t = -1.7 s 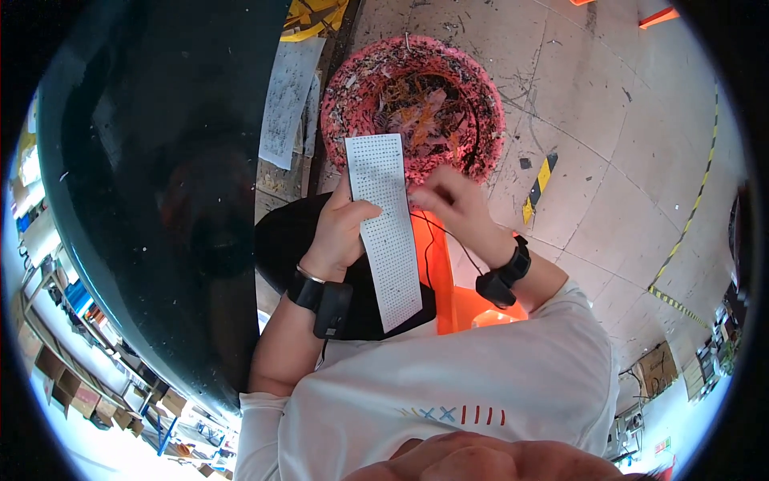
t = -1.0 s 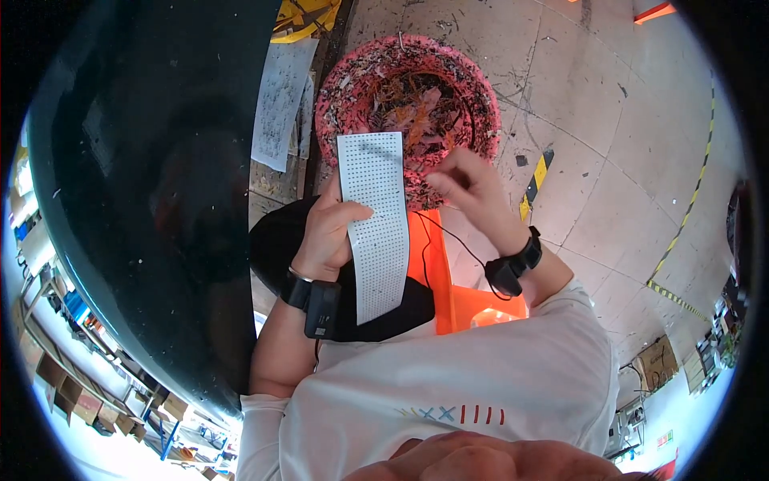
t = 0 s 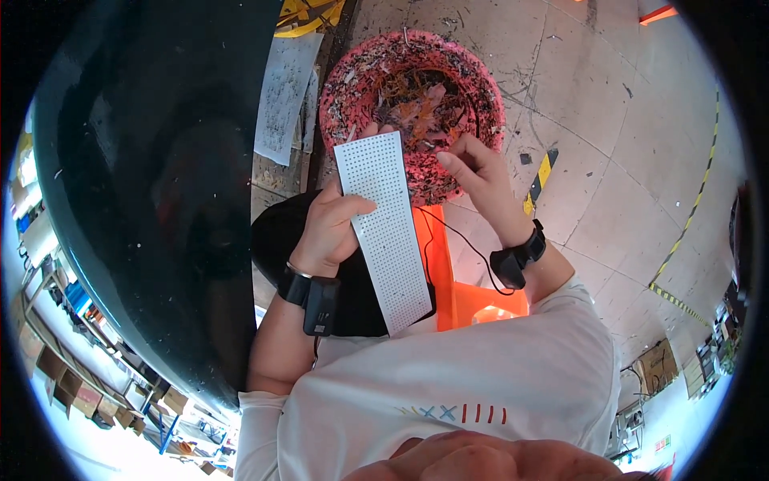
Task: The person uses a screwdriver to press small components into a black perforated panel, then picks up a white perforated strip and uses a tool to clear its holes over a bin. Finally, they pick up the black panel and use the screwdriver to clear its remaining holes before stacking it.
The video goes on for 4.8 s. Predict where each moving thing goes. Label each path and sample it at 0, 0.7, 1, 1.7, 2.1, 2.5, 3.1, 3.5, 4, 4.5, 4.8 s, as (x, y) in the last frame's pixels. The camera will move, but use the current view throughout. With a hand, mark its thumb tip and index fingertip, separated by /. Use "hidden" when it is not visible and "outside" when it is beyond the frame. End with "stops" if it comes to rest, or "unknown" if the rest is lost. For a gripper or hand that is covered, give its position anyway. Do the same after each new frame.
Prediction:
perforated strip, white on one side and black on the other: (386, 228) (386, 232) (386, 226) (380, 227) (372, 208) (370, 205) (373, 203) (375, 201) (368, 180) (360, 158) (370, 165)
red-handled scraping blade: (439, 148) (439, 160) (455, 128) (406, 187) (421, 177) (436, 165) (407, 176) (404, 192) (437, 160) (421, 163) (418, 157)
left hand: (372, 210)/(373, 139) (368, 208)/(367, 131) (369, 207)/(367, 128) (361, 200)/(357, 135) (350, 191)/(330, 126) (354, 192)/(339, 124) unknown
right hand: (438, 154)/(452, 166) (440, 171)/(448, 175) (459, 147)/(463, 158) (434, 177)/(446, 182) (427, 196)/(440, 200) (433, 174)/(446, 180) (424, 182)/(437, 186) (421, 202)/(432, 202) (444, 172)/(453, 177) (426, 176)/(426, 172) (411, 182)/(410, 176)

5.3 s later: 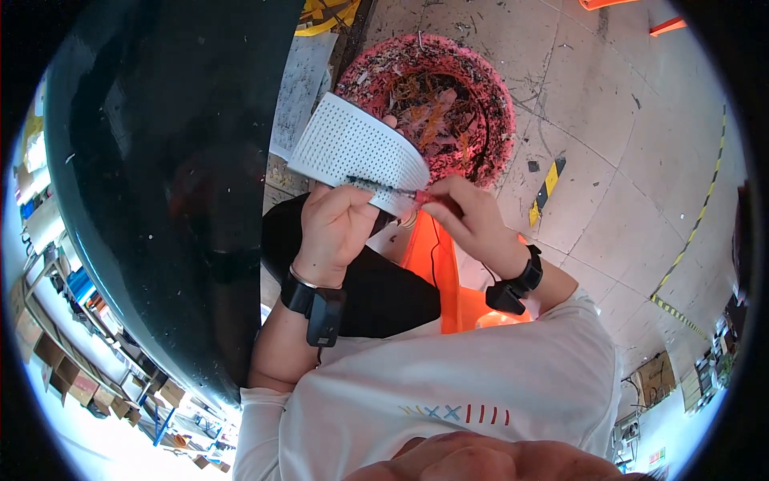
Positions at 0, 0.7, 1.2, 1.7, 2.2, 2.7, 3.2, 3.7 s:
perforated strip, white on one side and black on the other: (375, 155) (368, 151) (354, 144) (360, 151) (341, 141) (332, 142) (321, 148) (330, 142)
red-handled scraping blade: (411, 194) (439, 129) (407, 184) (459, 163) (448, 164) (447, 131) hidden hidden
left hand: (364, 195)/(352, 116) (359, 180)/(356, 131) (389, 196)/(389, 139) (363, 171)/(366, 129) (329, 154)/(341, 127) (325, 155)/(339, 130) (293, 151)/(306, 139) (297, 143)/(317, 132)
right hand: (441, 193)/(443, 186) (437, 152)/(435, 146) (438, 178)/(442, 167) (464, 173)/(471, 164) (456, 187)/(461, 179) (460, 142)/(466, 142) (431, 202)/(435, 199) (443, 186)/(447, 183)

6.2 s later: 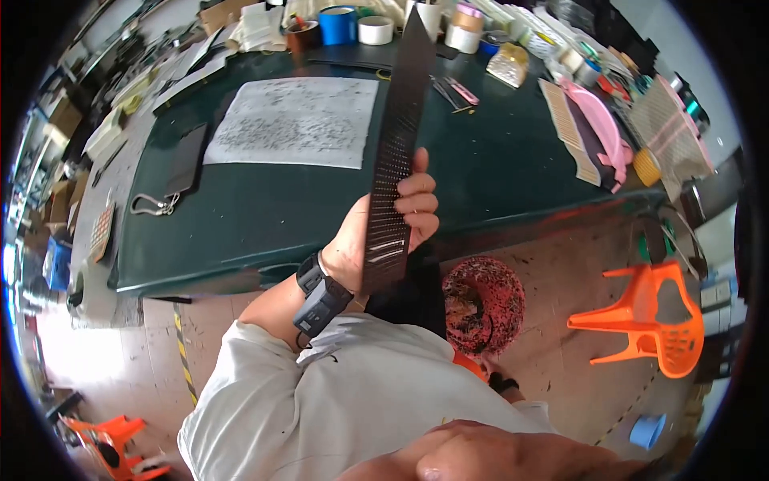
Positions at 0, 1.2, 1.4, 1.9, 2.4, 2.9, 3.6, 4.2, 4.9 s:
perforated strip, white on one side and black on the other: (398, 150) (255, 149) (278, 113) (284, 122) (293, 120) (299, 121) (339, 58) (293, 85) (274, 182)
black precision screwdriver with pink cap: hidden (362, 100) (353, 96) (336, 88) (334, 101) (333, 97) hidden hidden (397, 79)
left hand: (390, 167)/(426, 155) (269, 147)/(314, 160) (252, 130)/(294, 136) (258, 160)/(273, 141) (264, 175)/(276, 169) (276, 196)/(286, 194) (251, 159)/(265, 142) (218, 141)/(229, 137) (250, 148)/(258, 143)
right hand: (484, 361)/(480, 360) (353, 115)/(339, 139) (293, 67)/(291, 86) (294, 94)/(298, 109) (325, 59)/(327, 86) (320, 55)/(321, 79) (374, 24)/(370, 33) (330, 50)/(336, 60) (388, 97)/(401, 100)

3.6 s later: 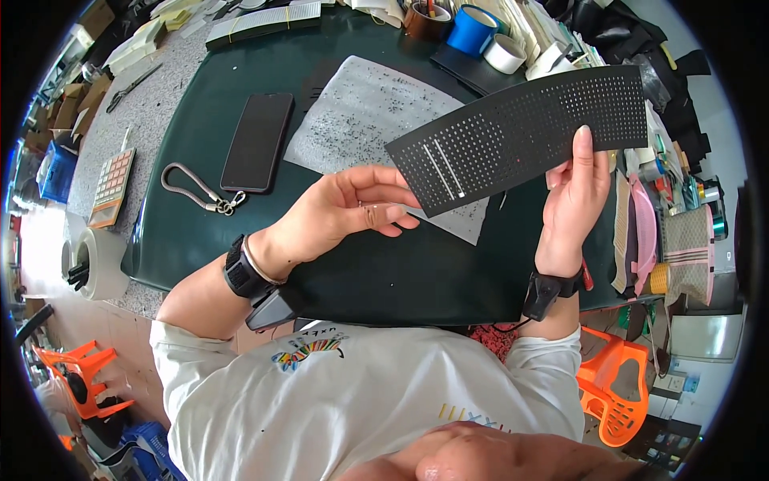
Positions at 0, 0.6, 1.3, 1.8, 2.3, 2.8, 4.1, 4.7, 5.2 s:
perforated strip, white on one side and black on the other: (525, 130) (492, 158) (404, 236) (400, 238) (401, 238) (405, 242) stops
black precision screwdriver with pink cap: hidden hidden (532, 146) (472, 197) (461, 204) (485, 208) (450, 218) (472, 206) (467, 198)
left hand: (393, 206)/(408, 183) (339, 150)/(353, 148) (384, 180)/(391, 172) (397, 195)/(407, 176) (397, 193)/(406, 175) (405, 198)/(407, 185) (402, 206)/(403, 190) (395, 202)/(399, 181) (399, 206)/(405, 170)
right hand: (583, 131)/(570, 131) (567, 173)/(554, 170) (517, 160)/(524, 166) (459, 204)/(476, 183) (438, 203)/(456, 187) (438, 204)/(462, 190) (419, 210)/(438, 194) (436, 204)/(461, 183) (441, 196)/(454, 177)

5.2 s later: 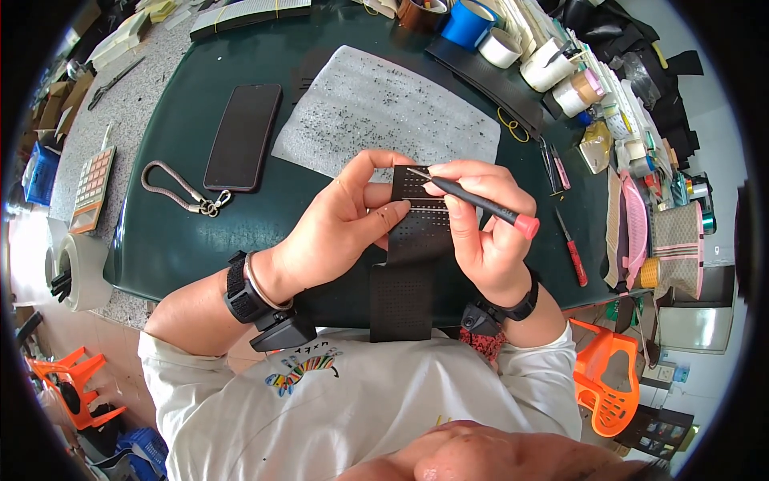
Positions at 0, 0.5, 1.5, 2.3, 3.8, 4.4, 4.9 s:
perforated strip, white on one side and black on the other: (411, 249) (411, 247) (414, 238) (439, 212) (445, 194) (403, 229) (396, 180)
black precision screwdriver with pink cap: (478, 201) (455, 204) (514, 192) (541, 168) (543, 158) (501, 186) (517, 180)
left hand: (402, 207)/(406, 168) (396, 189)/(402, 168) (379, 171)/(391, 160) (372, 141)/(367, 141) (367, 146)/(365, 145) (381, 188)/(390, 175) (351, 151)/(365, 142)
right hand: (449, 198)/(466, 178) (429, 201)/(439, 185) (472, 160)/(473, 183) (510, 131)/(497, 150) (530, 127)/(513, 123) (461, 167)/(467, 181) (466, 209)/(462, 193)

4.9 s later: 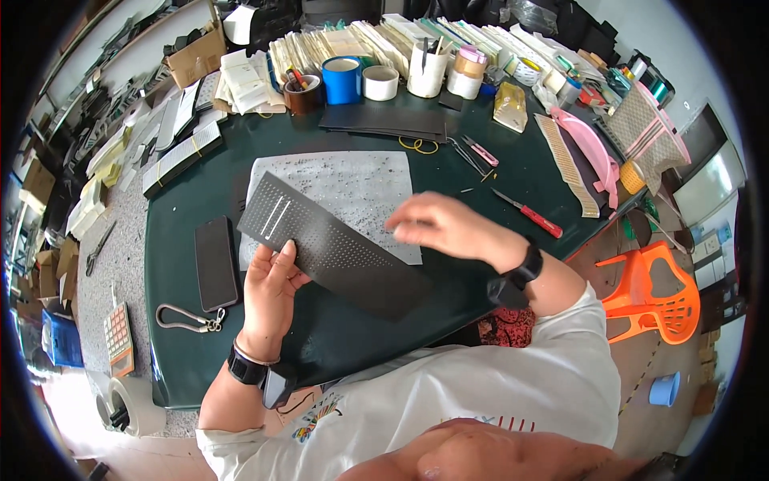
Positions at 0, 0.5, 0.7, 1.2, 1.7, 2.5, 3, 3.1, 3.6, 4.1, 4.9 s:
perforated strip, white on one side and black on the other: (333, 249) (345, 146) (388, 115) (389, 130) (397, 107) (291, 209) hidden hidden hidden hidden hidden
black precision screwdriver with pink cap: (419, 196) (434, 184) stops
stack of black perforated panels: (384, 120) (384, 120) (384, 120) (387, 133) (394, 108) (281, 217) (298, 268) (301, 279) (307, 278) stops
left hand: (288, 244)/(296, 232) (277, 245)/(290, 241) (269, 246)/(284, 245) (276, 247)/(293, 251) (280, 246)/(298, 250) (275, 234)/(280, 225) (280, 233)/(284, 223) (286, 238)/(289, 229) (295, 246)/(305, 233) stops
right hand: (399, 241)/(393, 229) (390, 130)/(390, 127) (406, 110)/(409, 107) (405, 133)/(415, 126) (411, 103)/(412, 88) (337, 234)/(337, 203) (333, 288)/(320, 255) (332, 303)/(316, 267) (330, 281)/(315, 257) (334, 272)/(325, 245) (338, 282)/(324, 243)

